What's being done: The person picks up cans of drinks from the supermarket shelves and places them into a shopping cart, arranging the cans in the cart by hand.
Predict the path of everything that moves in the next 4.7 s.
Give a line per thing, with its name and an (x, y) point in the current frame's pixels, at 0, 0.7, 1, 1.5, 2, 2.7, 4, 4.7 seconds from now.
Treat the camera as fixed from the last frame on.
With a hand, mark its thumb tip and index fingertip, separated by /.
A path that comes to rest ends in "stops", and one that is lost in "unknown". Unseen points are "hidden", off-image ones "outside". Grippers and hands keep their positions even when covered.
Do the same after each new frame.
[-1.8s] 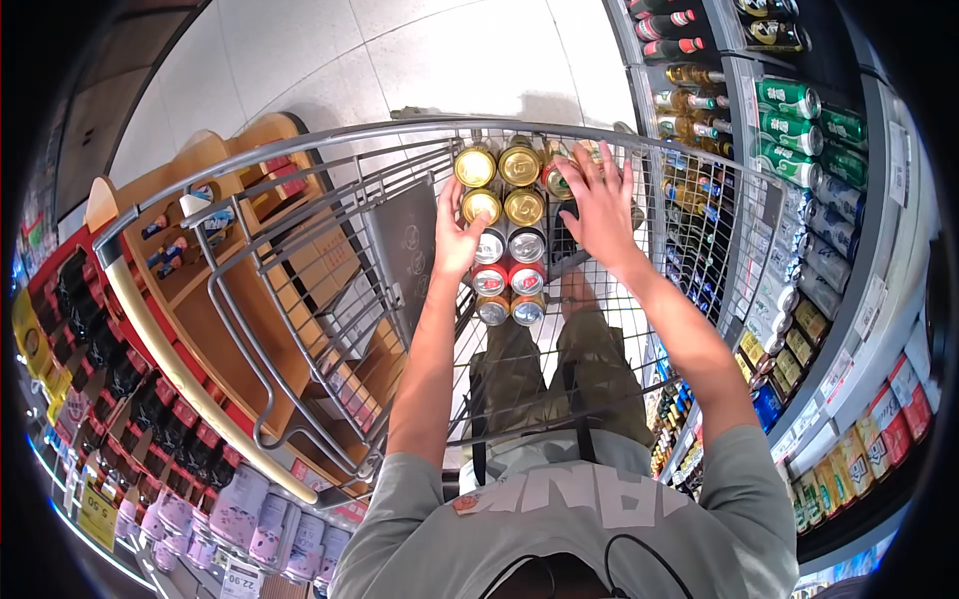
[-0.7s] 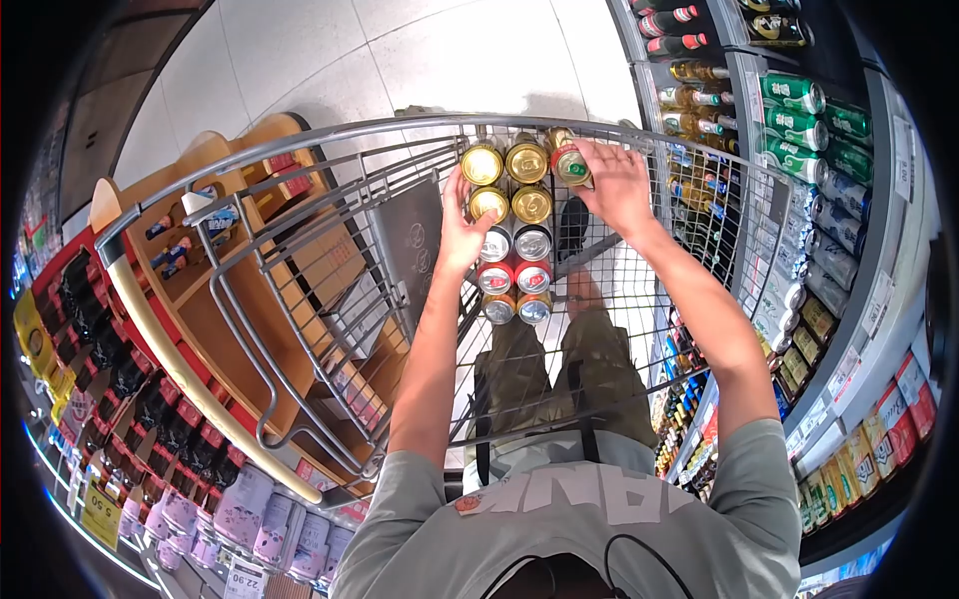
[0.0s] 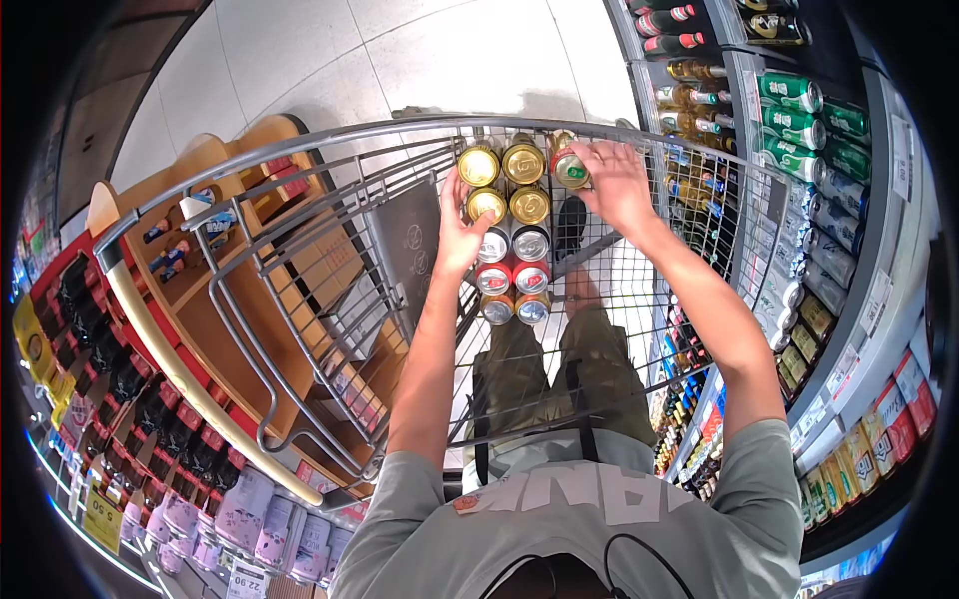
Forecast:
left hand: (493, 214)/(457, 166) (492, 214)/(454, 167) (492, 214)/(454, 168) (495, 213)/(454, 168) (496, 208)/(452, 169) (497, 208)/(451, 172) (610, 470)/(618, 463) (677, 512)/(678, 509)
right hand: (584, 188)/(578, 143) (606, 194)/(599, 144) (608, 181)/(602, 137) (598, 188)/(595, 140) (599, 193)/(597, 142) (599, 194)/(601, 143) (667, 490)/(669, 484) (705, 534)/(701, 528)

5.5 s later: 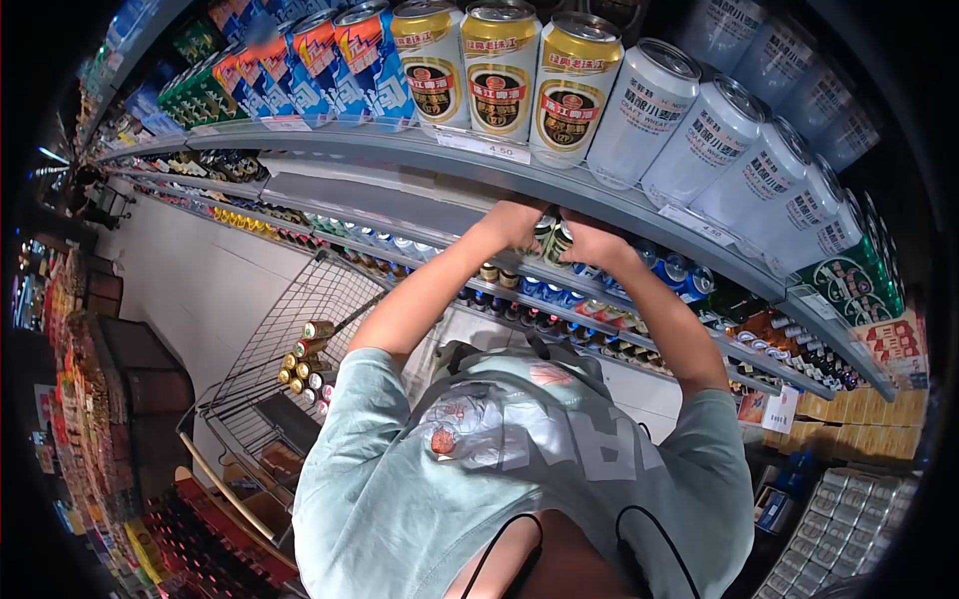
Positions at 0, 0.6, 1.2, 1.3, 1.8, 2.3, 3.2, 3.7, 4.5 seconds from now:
dark green can: (541, 234) (434, 256) (308, 356) (308, 357) (316, 356) stops
dark green can: (559, 243) (467, 254) (325, 331) (325, 337) stops
left hand: (538, 245)/(557, 193) (440, 273)/(427, 232) (306, 366)/(295, 343) (304, 363)/(296, 345) (316, 360)/(310, 347) (315, 360)/(307, 344) (318, 360)/(302, 349) (317, 341)/(317, 337) (585, 264)/(595, 241)
right hand: (561, 259)/(561, 207) (487, 266)/(468, 225) (330, 337)/(318, 315) (329, 341)/(316, 323) (334, 349)/(324, 331) (325, 347)/(318, 331) (323, 352)/(317, 325) (329, 341)/(326, 324) (619, 288)/(624, 282)

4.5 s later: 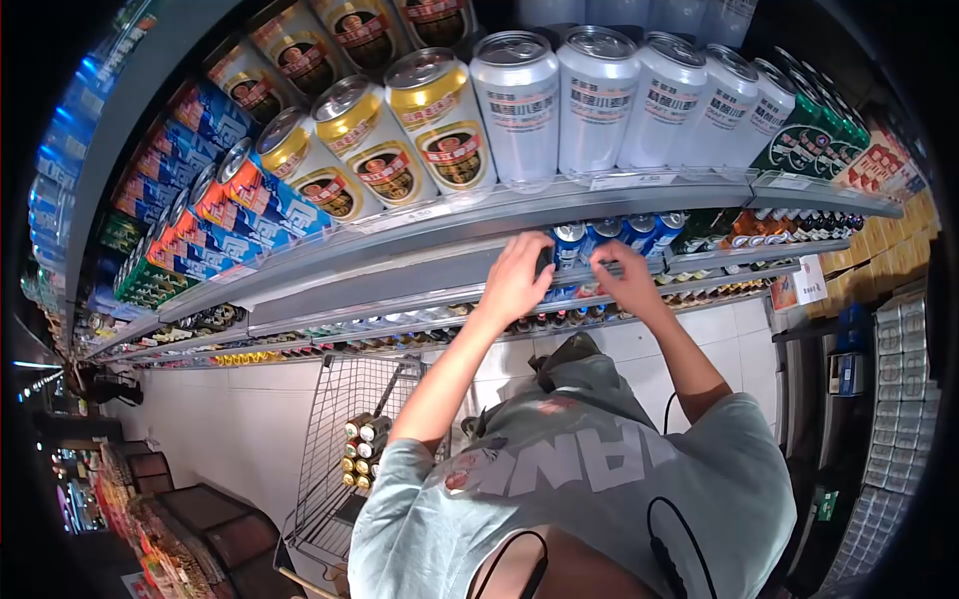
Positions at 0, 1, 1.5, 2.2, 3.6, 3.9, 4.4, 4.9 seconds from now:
blue can: (566, 246) (570, 249) (457, 341) (378, 454) stops
blue can: (602, 240) (593, 246) (496, 324) (379, 432) (394, 433) stops
left hand: (552, 267)/(550, 241) (565, 272)/(566, 229) (457, 366)/(441, 335) (378, 464)/(361, 449) (383, 456)/(370, 450) (385, 456)/(371, 449) (381, 458)/(365, 453) (385, 463)/(394, 465)
right hand: (594, 270)/(596, 261) (606, 265)/(586, 221) (515, 330)/(483, 298) (382, 437)/(364, 424) (389, 445)/(379, 427) (388, 445)/(378, 425) (384, 446)/(370, 422) (392, 418)/(400, 424)

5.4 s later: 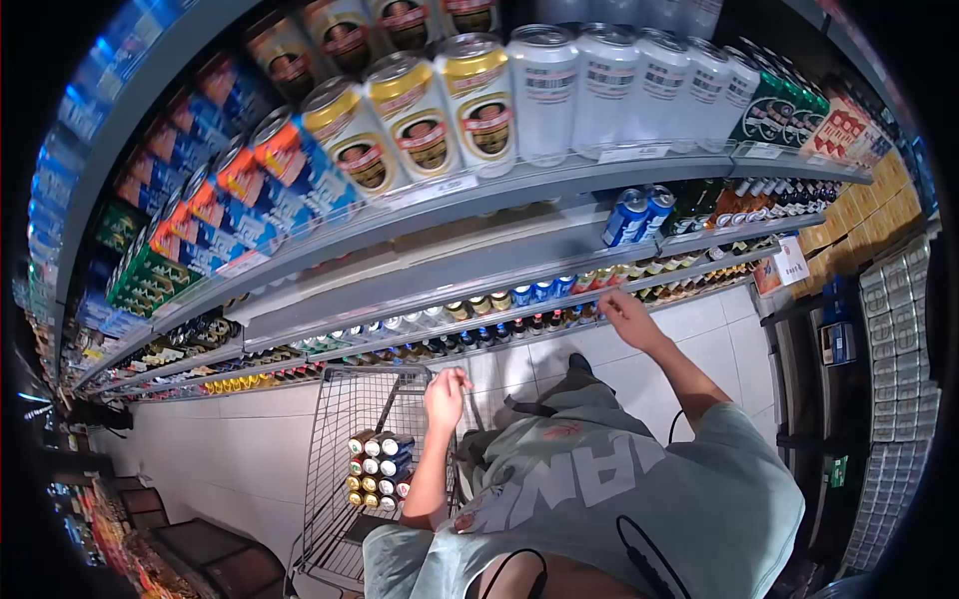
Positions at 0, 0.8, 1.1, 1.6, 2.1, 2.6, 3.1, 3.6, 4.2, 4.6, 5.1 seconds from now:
blue can: (625, 217) (629, 218) (617, 236) (431, 418) (399, 472) stops
blue can: (653, 214) (657, 204) (652, 212) (509, 341) (379, 448) (409, 446) stops
left hand: (451, 371)/(462, 376) (634, 232)/(622, 192) (616, 254)/(607, 221) (441, 430)/(407, 416) (404, 488)/(382, 471) (407, 475)/(392, 467) (409, 472)/(394, 465) (405, 474)/(389, 468) outside/(250, 583) unknown
right hand: (605, 307)/(602, 306) (651, 215)/(662, 186) (642, 225)/(652, 195) (522, 355)/(499, 305) (389, 457)/(368, 434) (413, 453)/(406, 433) (413, 460)/(408, 436) (414, 462)/(400, 434) (451, 402)/(441, 389) (555, 343)/(546, 331) (661, 265)/(655, 252)

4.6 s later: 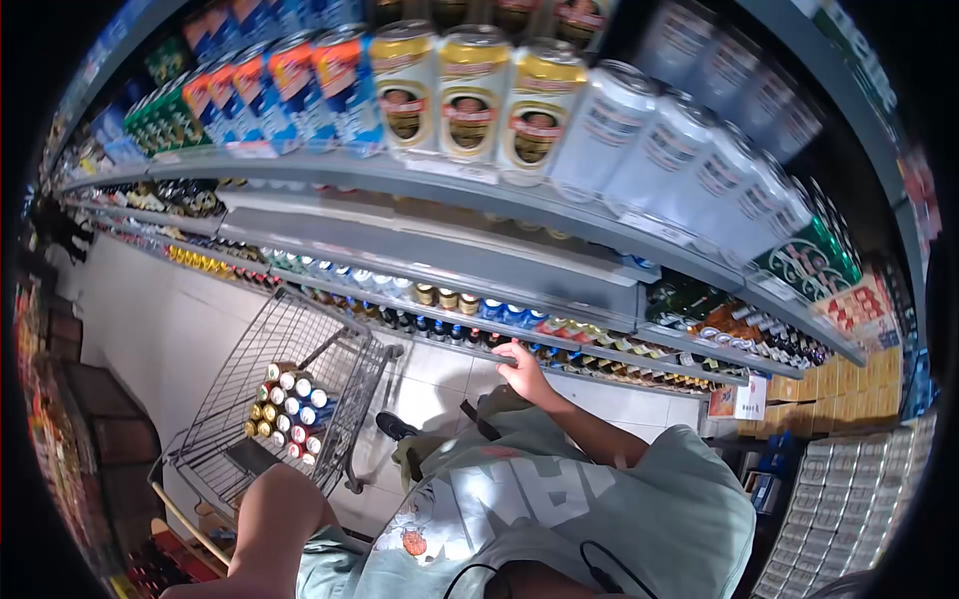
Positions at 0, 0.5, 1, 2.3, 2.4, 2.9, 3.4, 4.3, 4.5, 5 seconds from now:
pair of tall white cans: (757, 214) (757, 214) (757, 214) (752, 214) (759, 211) (819, 283) (401, 386) (306, 428) (313, 424) (323, 427)
right hand: (498, 367)/(495, 352) (631, 343)/(631, 329) (811, 227)/(825, 181) (763, 223)/(768, 152) (771, 223)/(779, 156) (847, 321)/(878, 234) (408, 408)/(367, 366) (313, 431)/(288, 427) (317, 424)/(297, 424) (323, 429)/(308, 433)

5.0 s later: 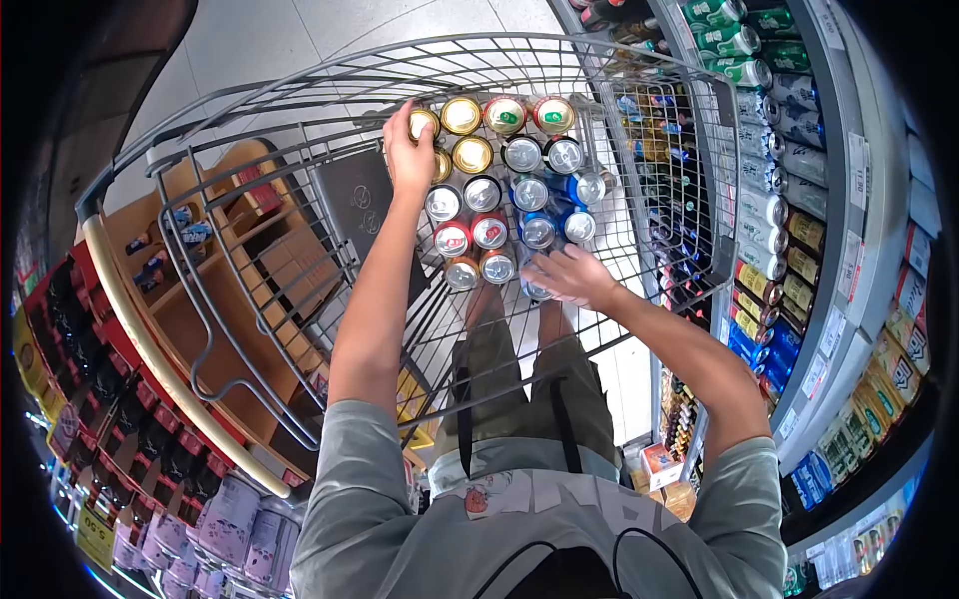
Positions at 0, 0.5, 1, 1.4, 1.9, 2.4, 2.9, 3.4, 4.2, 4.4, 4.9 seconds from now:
blue can: (583, 187) (583, 187) (594, 179) (591, 181) (584, 185) (578, 191) (573, 191) (561, 196) stops
gold can: (421, 126) (419, 128) (416, 130) (416, 130) (416, 130) (416, 130) (399, 135) (417, 128) stops
left hand: (429, 122)/(410, 101) (424, 123)/(393, 112) (411, 157)/(398, 148) (438, 246)/(438, 242) (433, 239)/(433, 232) (428, 227)/(428, 220) (402, 147)/(387, 148) (417, 148)/(393, 137) (415, 148)/(400, 136) stops
right hand: (550, 282)/(525, 269) (541, 275)/(515, 270) (626, 189)/(618, 152) (617, 197)/(612, 161) (600, 202)/(606, 166) (576, 219)/(591, 171) (564, 226)/(588, 173) (578, 200)/(573, 177) (581, 178)/(579, 169) (590, 165)/(590, 153) (546, 118)/(565, 100)

